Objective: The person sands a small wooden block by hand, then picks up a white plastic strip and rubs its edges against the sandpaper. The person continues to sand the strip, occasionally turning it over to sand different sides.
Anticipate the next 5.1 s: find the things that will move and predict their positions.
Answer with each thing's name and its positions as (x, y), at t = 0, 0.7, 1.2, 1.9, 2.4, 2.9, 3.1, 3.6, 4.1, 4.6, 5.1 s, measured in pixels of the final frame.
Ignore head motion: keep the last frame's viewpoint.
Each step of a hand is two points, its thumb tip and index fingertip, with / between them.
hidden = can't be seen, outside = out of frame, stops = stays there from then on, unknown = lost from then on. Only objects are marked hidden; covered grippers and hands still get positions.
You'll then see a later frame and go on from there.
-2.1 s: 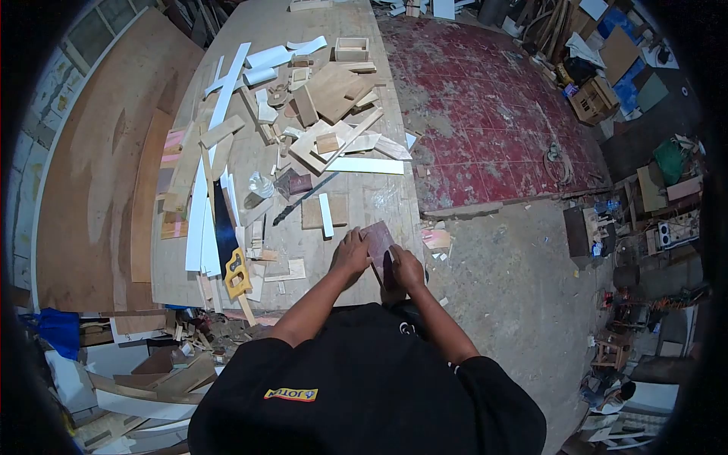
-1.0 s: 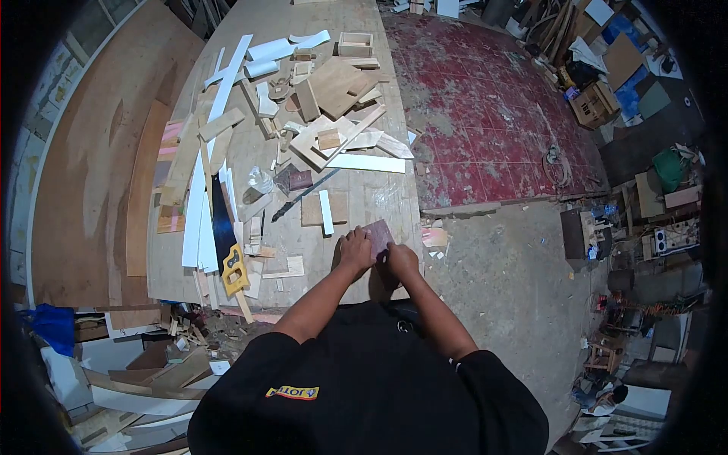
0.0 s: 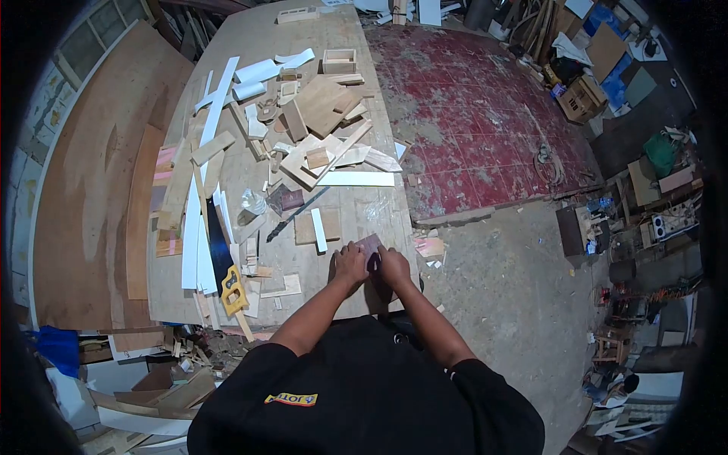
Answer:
small white-faced wooden strip: (379, 256) (376, 255) (377, 256) (378, 253) (386, 269) (381, 268) (385, 271) (383, 265) (377, 253) (384, 264) (387, 272)
right hand: (382, 262)/(384, 256) (381, 258)/(381, 256) (381, 263)/(381, 261) (379, 257)/(381, 252) (390, 277)/(390, 277) (382, 271)/(384, 268) (390, 276)/(390, 274) (386, 270)/(386, 267) (378, 259)/(381, 255) (389, 273)/(389, 271) (389, 276)/(391, 275)

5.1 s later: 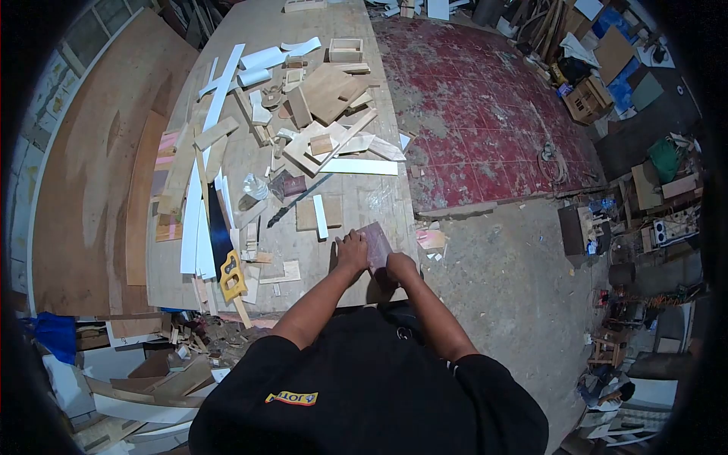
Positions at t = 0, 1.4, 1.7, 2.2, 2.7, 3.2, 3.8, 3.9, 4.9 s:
small white-faced wooden strip: (388, 260) (393, 248) (394, 246) (394, 248) (393, 249) (392, 245) (392, 233) (392, 233) (396, 251)
left hand: (368, 263)/(361, 234) (386, 240)/(386, 232) (387, 240)/(389, 233) (389, 241)/(388, 235) (388, 243)/(388, 237) (386, 239)/(385, 234) (386, 227)/(384, 221) (385, 227)/(384, 221) (389, 231)/(388, 226)
right hand: (390, 265)/(392, 264) (392, 252)/(396, 247) (390, 252)/(398, 246) (387, 256)/(402, 235) (384, 259)/(398, 236) (384, 256)/(397, 233) (384, 245)/(398, 219) (385, 244)/(398, 220) (403, 235)/(391, 238)

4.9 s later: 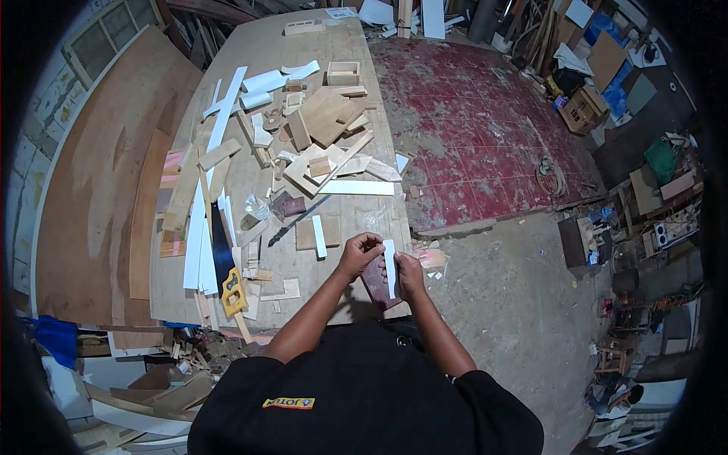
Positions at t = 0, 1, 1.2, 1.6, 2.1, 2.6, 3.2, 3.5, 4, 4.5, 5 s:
small white-faced wooden strip: (390, 267) (392, 247) (393, 247) (394, 246) (385, 256) (379, 271) (380, 269) (374, 256) (379, 280) (385, 294) (362, 199)
left hand: (383, 248)/(382, 244) (369, 252)/(369, 241) (369, 254)/(369, 252) (377, 261)/(375, 263) (379, 264)/(376, 272) (372, 290)/(361, 250) (373, 290)/(362, 250) (371, 290)/(361, 251) (371, 291)/(360, 250) (372, 291)/(360, 251) (368, 282)/(360, 254)
right hand: (397, 252)/(386, 255) (405, 248)/(410, 246) (404, 247)/(406, 247) (390, 253)/(387, 254) (387, 257)/(388, 267) (383, 279)/(385, 276) (383, 278)/(386, 276) (373, 258)/(377, 258) (381, 288)/(385, 286) (385, 298)/(389, 297) (362, 201)/(364, 210)

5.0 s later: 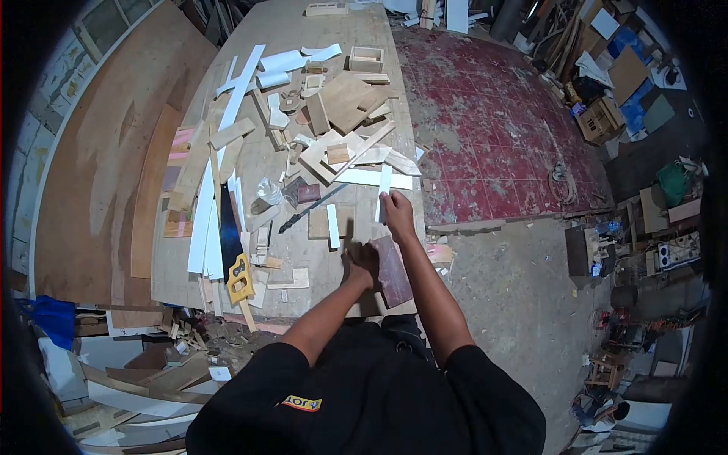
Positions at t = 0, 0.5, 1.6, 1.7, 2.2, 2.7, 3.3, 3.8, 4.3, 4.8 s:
small white-faced wooden strip: (383, 193) (403, 232) (393, 252) (393, 253) (404, 236) (406, 258) (395, 260) (392, 253) (396, 250) (394, 244)
left hand: (380, 277)/(374, 248) (393, 227)/(408, 227) (386, 226)/(396, 220) (386, 227)/(395, 222) (379, 229)/(380, 226) (387, 264)/(380, 257) (380, 279)/(376, 243) unknown
right hand: (383, 195)/(385, 205) (404, 233)/(399, 240) (394, 256)/(390, 260) (393, 256)/(391, 260) (432, 246)/(424, 239) (395, 259)/(399, 258) (392, 264)/(393, 257) (386, 256)/(392, 251) (390, 255)/(394, 250) (387, 248)/(391, 245)

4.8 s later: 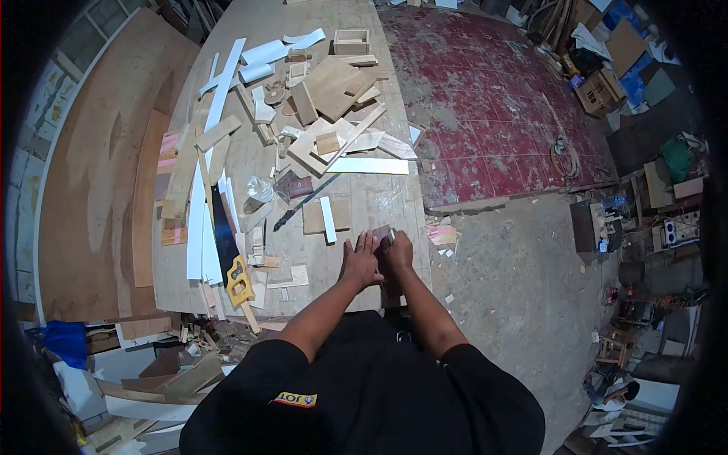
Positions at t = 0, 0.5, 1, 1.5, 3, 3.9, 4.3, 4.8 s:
small white-faced wooden strip: (392, 234) (395, 253) (413, 219) (418, 231) (399, 229) (407, 256) (398, 262) (394, 257)
left hand: (382, 278)/(374, 238) (382, 275)/(374, 236) (383, 226)/(383, 213) (388, 231)/(385, 217) (390, 240)/(387, 252) (379, 243)/(378, 237) stops
right hand: (386, 238)/(389, 235) (388, 255)/(392, 249) (399, 217)/(395, 216) (403, 229)/(400, 221) (397, 242)/(388, 240) (412, 245)/(394, 241) (391, 261)/(389, 241) (389, 262)/(390, 241)

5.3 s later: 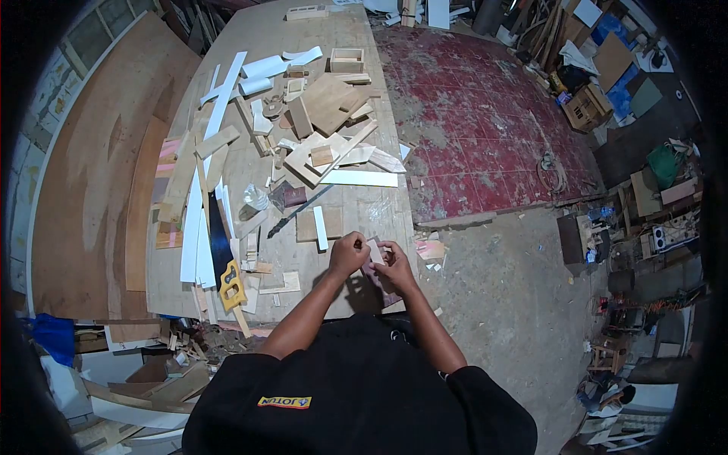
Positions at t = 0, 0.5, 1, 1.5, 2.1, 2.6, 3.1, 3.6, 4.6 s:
left hand: (367, 246)/(364, 243) (364, 241)/(364, 245) (352, 244)/(359, 251) (364, 267)/(356, 246) (369, 281)/(358, 244) stops
right hand: (371, 266)/(378, 245) (368, 267)/(377, 249) (373, 267)/(380, 249) (381, 265)/(377, 257) (385, 263)/(388, 248) (374, 261)/(375, 250) (375, 258)/(375, 252) (373, 255)/(376, 251) (389, 275)/(391, 272)

